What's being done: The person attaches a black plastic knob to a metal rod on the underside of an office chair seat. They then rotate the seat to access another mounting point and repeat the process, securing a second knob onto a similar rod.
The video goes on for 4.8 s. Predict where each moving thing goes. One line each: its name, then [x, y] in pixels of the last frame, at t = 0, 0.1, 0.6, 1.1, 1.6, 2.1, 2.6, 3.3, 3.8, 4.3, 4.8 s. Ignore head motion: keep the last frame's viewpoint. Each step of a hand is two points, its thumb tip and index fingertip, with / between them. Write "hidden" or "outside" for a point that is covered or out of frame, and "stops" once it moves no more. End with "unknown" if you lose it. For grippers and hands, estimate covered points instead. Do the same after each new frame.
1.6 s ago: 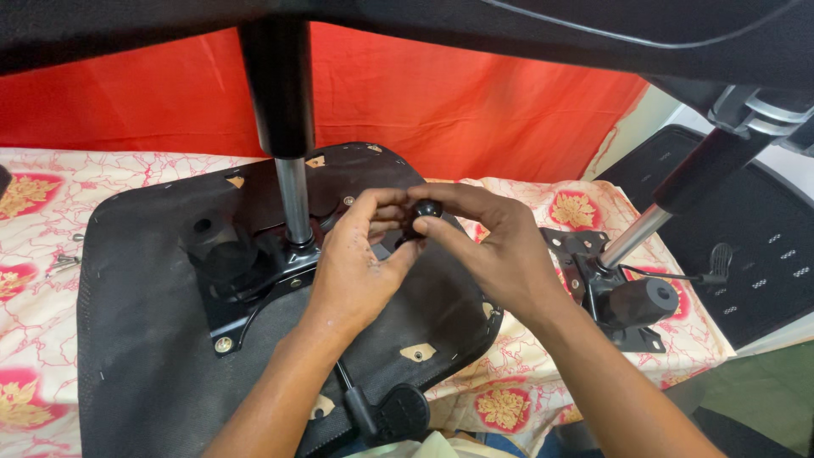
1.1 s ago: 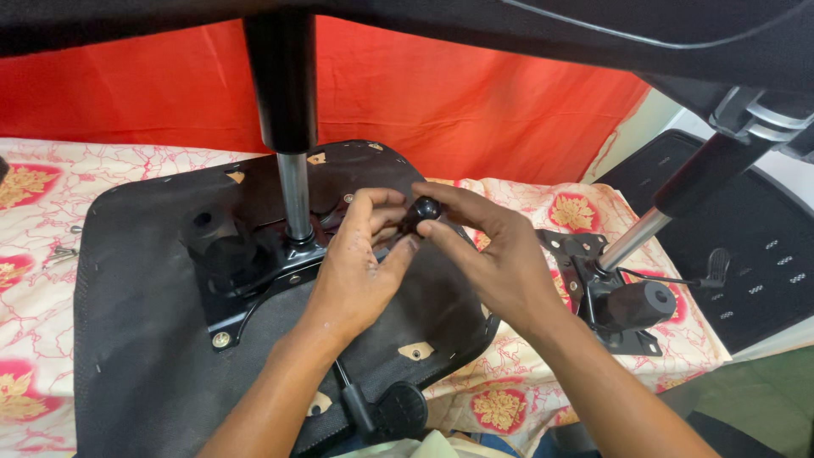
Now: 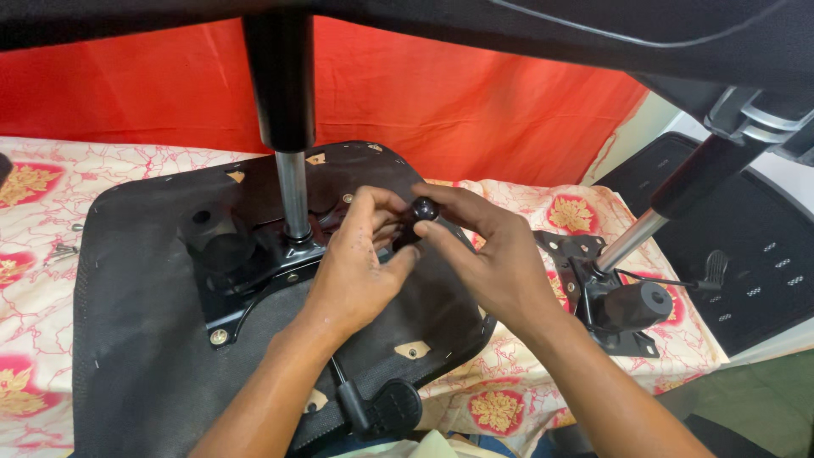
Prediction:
glossy black knob-shaped handle with metal shaft: [417, 219] [417, 228] [421, 227] [430, 236] [412, 233] [430, 230] [432, 230] [424, 226] [415, 218] [422, 225] [418, 219]
left hand: [416, 253]/[402, 209] [419, 259]/[412, 210] [419, 255]/[418, 205] [432, 266]/[416, 219] [412, 253]/[414, 217] [426, 251]/[417, 216] [426, 256]/[413, 224] [412, 250]/[406, 215] [407, 242]/[398, 198] [418, 245]/[398, 198] [410, 241]/[394, 204]
right hand: [417, 232]/[418, 190] [408, 232]/[431, 200] [411, 226]/[436, 200] [413, 233]/[444, 215] [411, 239]/[431, 209] [415, 236]/[439, 217] [416, 231]/[446, 219] [411, 249]/[424, 199] [416, 233]/[405, 194] [420, 243]/[410, 197] [430, 232]/[418, 191]

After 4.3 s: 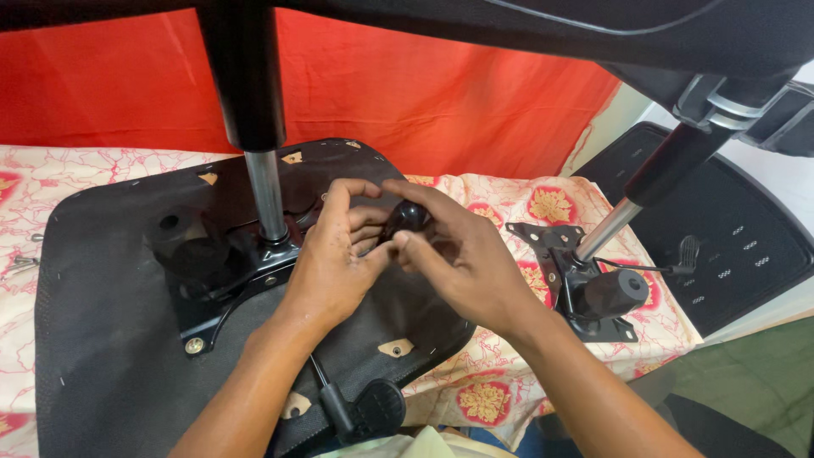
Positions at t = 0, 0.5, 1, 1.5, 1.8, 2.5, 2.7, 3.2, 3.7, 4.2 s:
glossy black knob-shaped handle with metal shaft: [403, 223] [399, 216] [399, 224] [405, 220] [408, 222] [405, 219] [398, 218] [386, 217] [396, 218] [394, 226]
left hand: [400, 243]/[378, 196] [391, 239]/[374, 202] [395, 251]/[378, 188] [394, 247]/[384, 196] [406, 262]/[391, 219] [395, 248]/[386, 213] [394, 253]/[385, 203] [391, 257]/[377, 212] [398, 254]/[381, 211] [402, 264]/[379, 210]
right hand: [400, 241]/[390, 195] [410, 229]/[398, 189] [387, 260]/[391, 191] [394, 238]/[401, 193] [393, 225]/[415, 203] [392, 221]/[420, 200] [398, 222]/[390, 190] [398, 226]/[398, 189] [394, 228]/[410, 201] [391, 238]/[394, 206]

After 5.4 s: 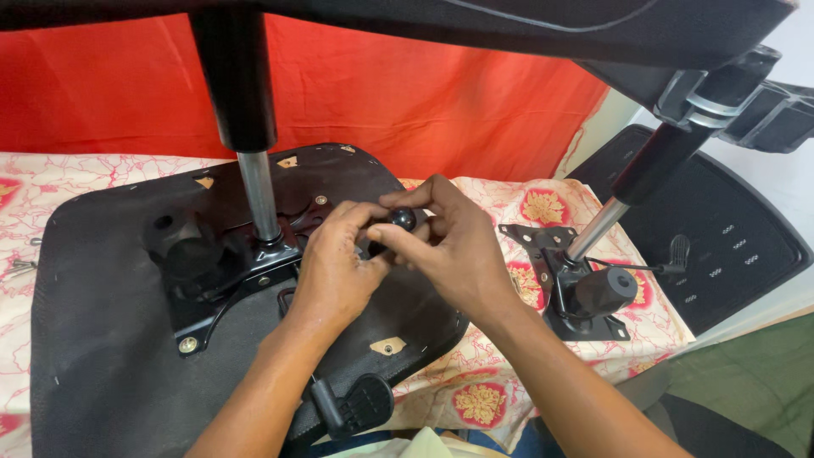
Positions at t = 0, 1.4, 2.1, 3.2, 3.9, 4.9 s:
left hand: [394, 254]/[389, 216] [398, 253]/[373, 198] [386, 247]/[370, 193] [390, 239]/[387, 198] [392, 257]/[367, 208] [385, 244]/[370, 191]
right hand: [374, 230]/[393, 203] [389, 230]/[390, 198] [377, 235]/[394, 202] [393, 221]/[380, 187] [381, 233]/[386, 207] [402, 229]/[388, 192]

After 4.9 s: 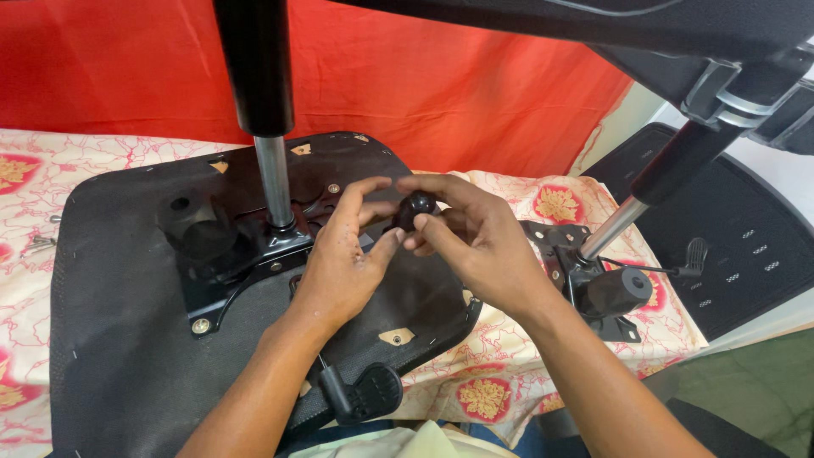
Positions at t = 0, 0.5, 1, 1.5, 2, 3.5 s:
left hand: [399, 237]/[386, 183] [406, 247]/[408, 208] [404, 242]/[392, 189] [399, 243]/[385, 189] [402, 239]/[397, 204] [408, 237]/[404, 198]

